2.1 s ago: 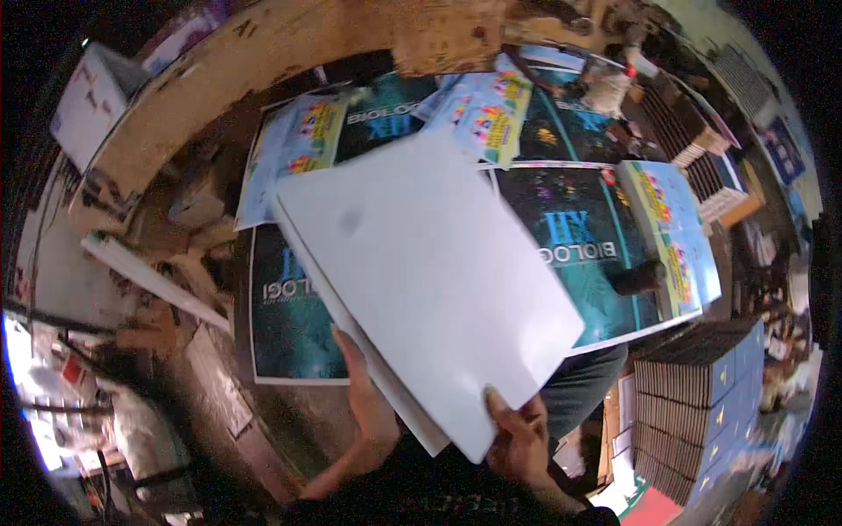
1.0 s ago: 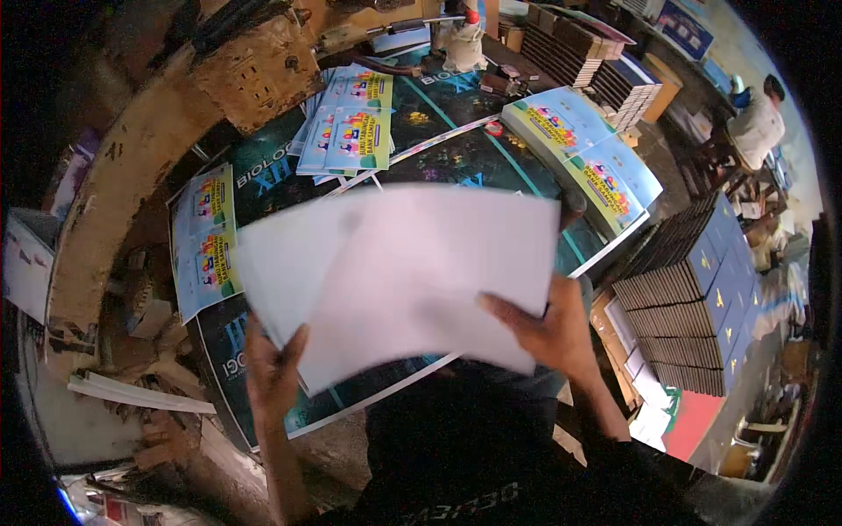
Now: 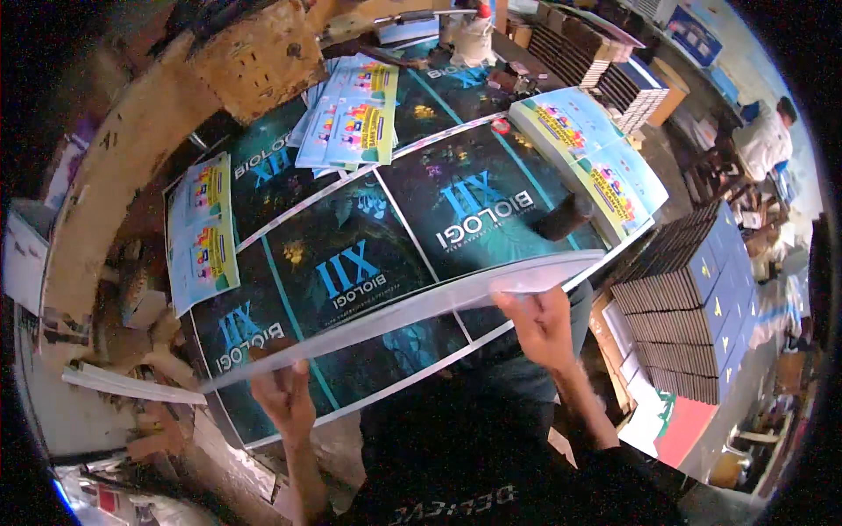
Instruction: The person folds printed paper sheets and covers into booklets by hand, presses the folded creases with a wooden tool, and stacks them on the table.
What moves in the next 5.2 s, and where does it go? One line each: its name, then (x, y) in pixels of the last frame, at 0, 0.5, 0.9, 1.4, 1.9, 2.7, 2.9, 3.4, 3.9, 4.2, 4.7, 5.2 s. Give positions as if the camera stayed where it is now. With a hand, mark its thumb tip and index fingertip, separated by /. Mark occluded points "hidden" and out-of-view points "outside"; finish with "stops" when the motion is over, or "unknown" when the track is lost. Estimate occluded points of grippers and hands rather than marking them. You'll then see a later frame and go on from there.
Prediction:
bundle of printed cover sheets with white backs: (408, 312) (400, 327) (411, 330) (410, 334) (408, 338) (404, 334) (401, 323) (397, 303) (395, 284) (400, 282) (401, 290) (401, 289)
left hand: (298, 353)/(285, 346) (318, 356)/(300, 348) (361, 418)/(331, 373) (366, 431)/(342, 378) (348, 424)/(336, 377) (319, 384)/(295, 359) (320, 381)/(298, 356) (328, 355)/(286, 326) (401, 281)/(367, 216) (398, 272)/(379, 223) (375, 264)/(363, 224) (382, 268)/(371, 228)
right hand: (495, 300)/(498, 285) (485, 315)/(490, 284) (489, 321)/(494, 298) (540, 342)/(506, 322) (534, 331)/(508, 318) (516, 316)/(506, 299) (497, 308)/(510, 283) (476, 289)/(485, 246) (466, 291)/(486, 251) (467, 288)/(490, 257) (349, 289)/(356, 222) (352, 341)/(334, 241)

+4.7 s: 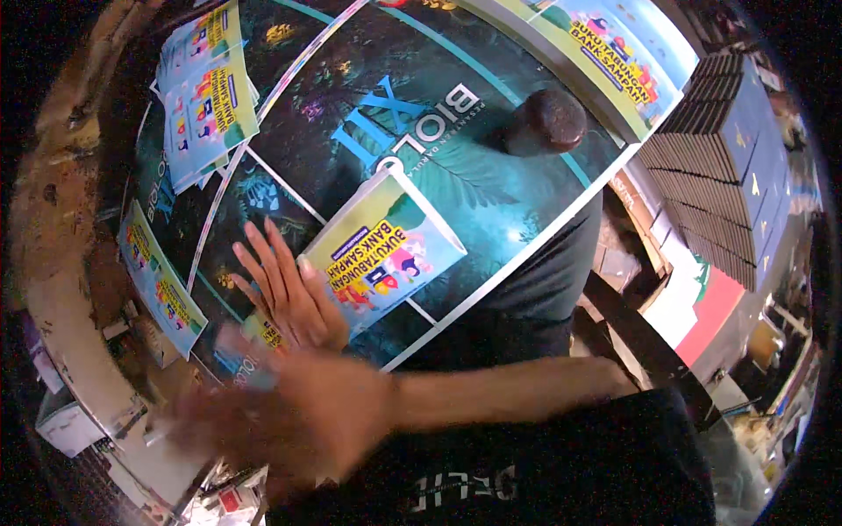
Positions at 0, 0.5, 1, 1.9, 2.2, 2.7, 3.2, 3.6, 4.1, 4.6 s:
bundle of printed cover sheets with white backs: (345, 274) (344, 272) (374, 242) (335, 288) (336, 289) (319, 278) (328, 263) (285, 342) (302, 288) (309, 273)
dark brown wooden pressing tool: (545, 124) (545, 124) (545, 124) (523, 137) (491, 227) (371, 352) (285, 433) (305, 394) (300, 389) (268, 435)
left hand: (304, 259)/(270, 221) (312, 262)/(280, 222) (339, 259)/(301, 220) (350, 246)/(290, 210) (339, 247)/(294, 216) (367, 235)/(310, 197) (354, 225)/(275, 212) (308, 350)/(236, 321) (322, 287)/(228, 257) (317, 266)/(254, 228)
right hand: (267, 352)/(236, 273) (282, 433)/(226, 313) (314, 365)/(263, 268) (470, 89)/(505, 98) (497, 29)/(543, 171) (328, 269)/(411, 305) (214, 403)/(317, 395) (282, 333)/(263, 297) (258, 328)/(230, 273) (241, 371)/(241, 337)

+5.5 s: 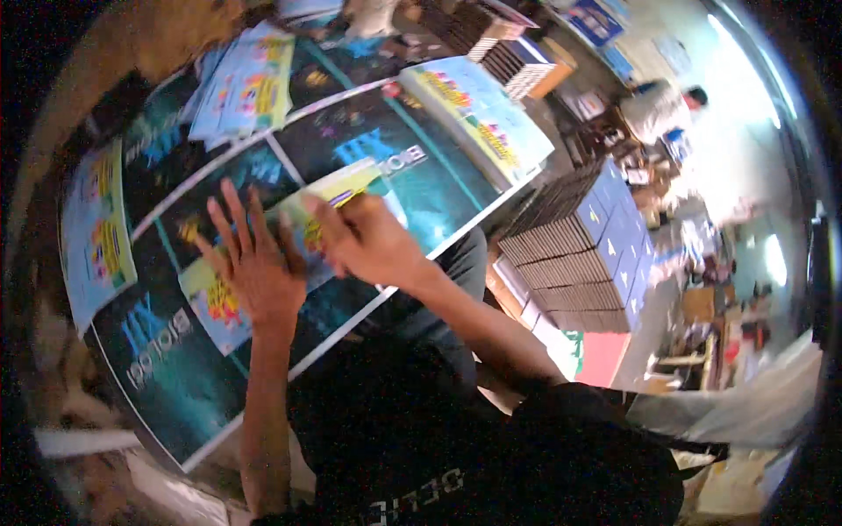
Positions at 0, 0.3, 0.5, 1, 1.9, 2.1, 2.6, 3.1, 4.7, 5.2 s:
bundle of printed cover sheets with white backs: (300, 250) (300, 239) (294, 237) (290, 246) (294, 239) (293, 246) (301, 248) (301, 240) (292, 224) (294, 234)
dark brown wooden pressing tool: (345, 243) (432, 183) (403, 201) (411, 184) (463, 160) (454, 156) (454, 156) (454, 156) (445, 150) (451, 160)
left hand: (278, 220)/(250, 189) (290, 208)/(256, 177) (288, 208)/(247, 175) (313, 294)/(285, 257) (311, 293)/(288, 256) (312, 296)/(290, 262) (321, 299)/(305, 268) (325, 295)/(299, 263) (294, 284)/(286, 256) (293, 284)/(286, 252)
right hand: (316, 194)/(333, 249) (407, 133)/(408, 206) (379, 159)/(386, 214) (393, 139)/(401, 195) (446, 110)/(439, 144) (459, 75)/(457, 91) outside (434, 158)/(448, 166) (431, 135)/(444, 156) (443, 126)/(438, 160)

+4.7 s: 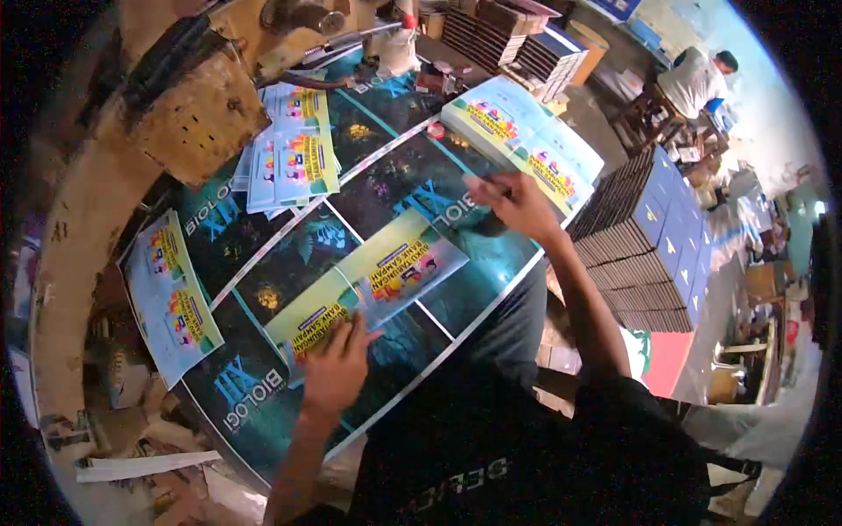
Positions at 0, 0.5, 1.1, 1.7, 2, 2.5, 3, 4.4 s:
bundle of printed cover sheets with white backs: (362, 292) (365, 304) (367, 298) (381, 297) (375, 300) (384, 298) (376, 297) (361, 302)
dark brown wooden pressing tool: (492, 217) (498, 228) (421, 300) (464, 278) (500, 252) (456, 312) hidden (484, 265)
left hand: (371, 345)/(361, 321) (370, 347)/(361, 322) (368, 351)/(370, 332) (387, 334)/(394, 294) (385, 333)/(402, 287) (376, 327)/(389, 304) (364, 328)/(376, 311) (468, 321)/(418, 291)
right hand: (477, 192)/(493, 207) (487, 182)/(488, 213) (388, 311)/(409, 316) (439, 267)/(442, 293) (483, 236)/(463, 263) (453, 346)/(442, 328) (327, 446)/(336, 407) (452, 217)/(473, 259)

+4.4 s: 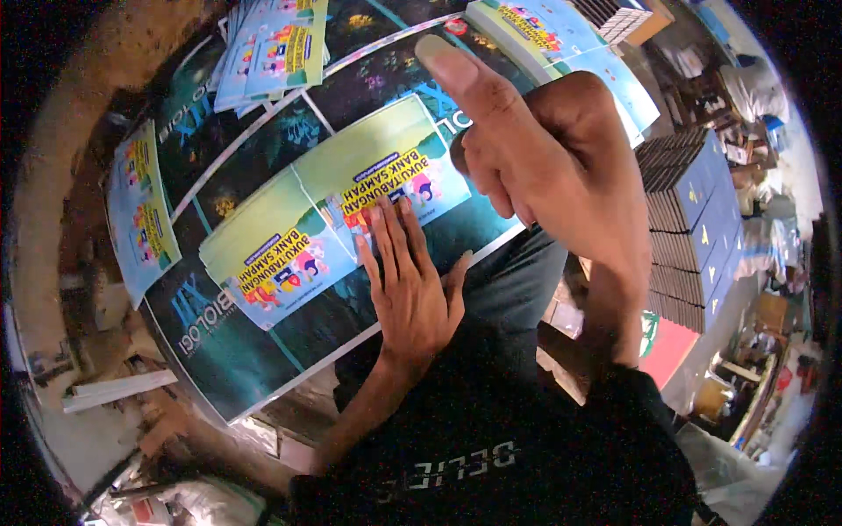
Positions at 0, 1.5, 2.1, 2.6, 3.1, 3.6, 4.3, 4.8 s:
bundle of printed cover sheets with white backs: (329, 210) (352, 184) (343, 179) (333, 178) (328, 174) (316, 187) (355, 189) (344, 188)
dark brown wooden pressing tool: (480, 155) (324, 281) (297, 294) (287, 302) (329, 277) (267, 272) (172, 238) (295, 198)
left hand: (465, 254)/(405, 204) (468, 274)/(437, 229) (460, 280)/(427, 235) (444, 276)/(413, 230) (428, 291)/(410, 234) (411, 259)/(370, 227) (332, 282)/(317, 246) (324, 221)/(284, 176)
right hand: (446, 86)/(479, 166) (248, 245)/(315, 289) (229, 267)/(278, 298) (220, 278)/(264, 299) (249, 224)/(278, 217) (192, 243)/(229, 239) (135, 262)/(185, 253) (251, 186)/(304, 202)

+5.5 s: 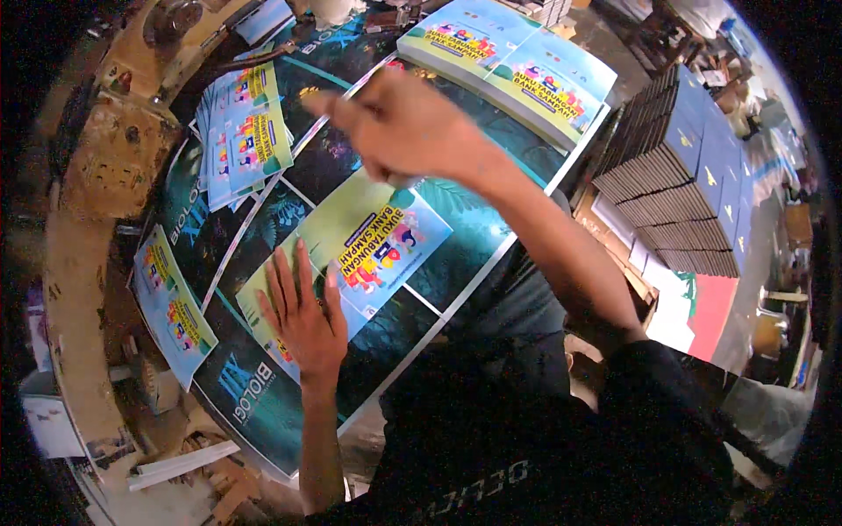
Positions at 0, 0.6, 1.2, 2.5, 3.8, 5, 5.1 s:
bundle of printed cover sheets with white backs: (339, 270) (336, 275) (379, 306) (400, 297) (319, 350) (301, 355) (306, 344)
dark brown wooden pressing tool: (392, 168) (467, 134) (513, 124) stops
folded blue and green booklet: hidden hidden hidden hidden (323, 129) (357, 113) (357, 113)
left hand: (333, 277)/(301, 244) (309, 247)/(277, 218) (358, 306)/(364, 302) (380, 308)/(397, 294) (291, 386)/(310, 343) (268, 386)/(279, 352) (271, 382)/(269, 363)
right hand: (320, 125)/(379, 172) (422, 79)/(445, 96) (445, 299)/(462, 245) (417, 358)/(425, 271) (318, 239)/(325, 208) (326, 382)/(305, 343) (335, 361)/(328, 313)

